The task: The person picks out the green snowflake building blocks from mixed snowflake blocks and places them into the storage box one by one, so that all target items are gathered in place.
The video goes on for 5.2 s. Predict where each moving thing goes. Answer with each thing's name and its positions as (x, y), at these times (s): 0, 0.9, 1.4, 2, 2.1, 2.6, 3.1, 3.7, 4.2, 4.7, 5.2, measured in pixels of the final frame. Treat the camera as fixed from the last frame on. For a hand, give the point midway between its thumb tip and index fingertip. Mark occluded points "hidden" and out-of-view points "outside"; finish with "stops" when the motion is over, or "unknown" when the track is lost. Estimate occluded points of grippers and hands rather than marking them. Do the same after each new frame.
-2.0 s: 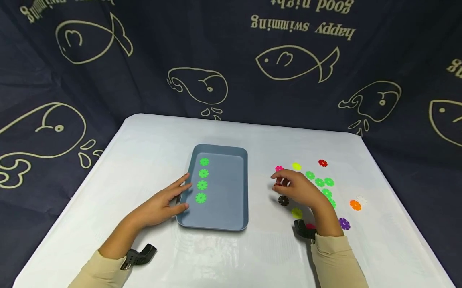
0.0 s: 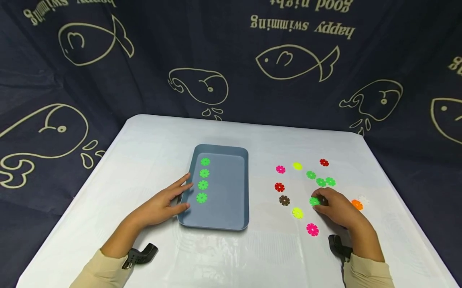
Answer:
green snowflake block: (314, 202) (315, 201) (315, 201) (314, 201) (314, 201) (313, 201) (312, 199) (305, 198) (298, 194) (287, 185) (266, 179)
right hand: (314, 205) (314, 204) (314, 205) (313, 204) (314, 204) (312, 204) (311, 201) (305, 200) (299, 197) (286, 188) (264, 182)

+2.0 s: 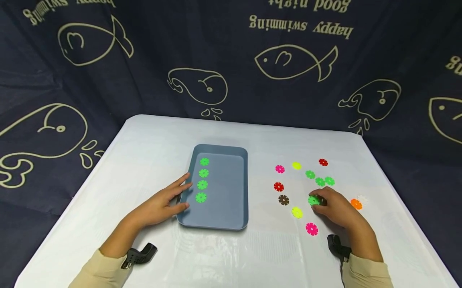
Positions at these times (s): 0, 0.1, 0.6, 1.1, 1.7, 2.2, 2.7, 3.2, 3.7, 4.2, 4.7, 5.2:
green snowflake block: (313, 201) (313, 200) (313, 200) (311, 198) (304, 197) (298, 193) (286, 185) (266, 178) (245, 182) (230, 189) (215, 195) (204, 204)
right hand: (312, 204) (313, 204) (312, 204) (311, 201) (304, 199) (298, 196) (285, 187) (263, 181) (243, 186) (228, 193) (213, 199) (201, 207)

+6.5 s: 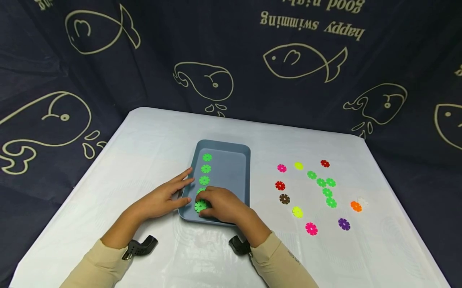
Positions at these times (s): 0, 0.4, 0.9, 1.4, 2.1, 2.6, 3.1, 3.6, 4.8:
right hand: (197, 211) (197, 210) (198, 210) (202, 204) (224, 189) (258, 175) (290, 173) (309, 173) (312, 176)

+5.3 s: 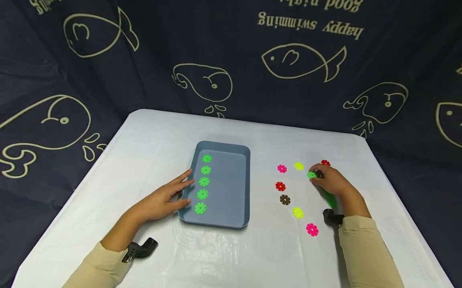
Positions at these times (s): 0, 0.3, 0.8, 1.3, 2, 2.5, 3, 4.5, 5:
green snowflake block: (312, 175) (312, 175) (311, 173) (307, 168) (301, 163) (295, 160) (288, 157) (263, 149) (255, 146)
right hand: (311, 177) (311, 177) (312, 175) (308, 170) (301, 165) (295, 161) (288, 158) (262, 151) (254, 147)

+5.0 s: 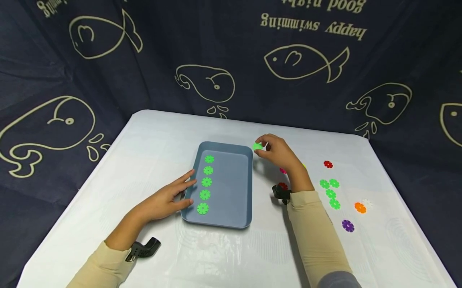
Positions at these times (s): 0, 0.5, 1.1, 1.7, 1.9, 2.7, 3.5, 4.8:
green snowflake block: (258, 146) (251, 145) (240, 143) (233, 143) (229, 143) (221, 149) (219, 158) (220, 159)
right hand: (256, 148) (249, 146) (239, 145) (231, 144) (228, 145) (219, 152) (217, 160) (217, 159)

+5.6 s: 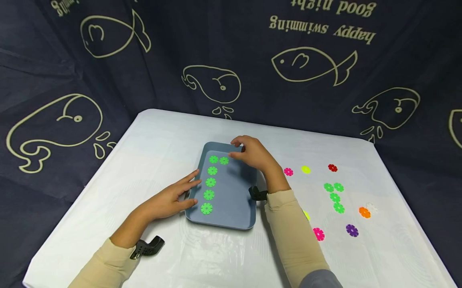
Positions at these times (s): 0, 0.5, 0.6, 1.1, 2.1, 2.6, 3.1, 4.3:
right hand: (230, 150) (255, 154) (262, 155) (294, 163) (327, 182) (329, 187) stops

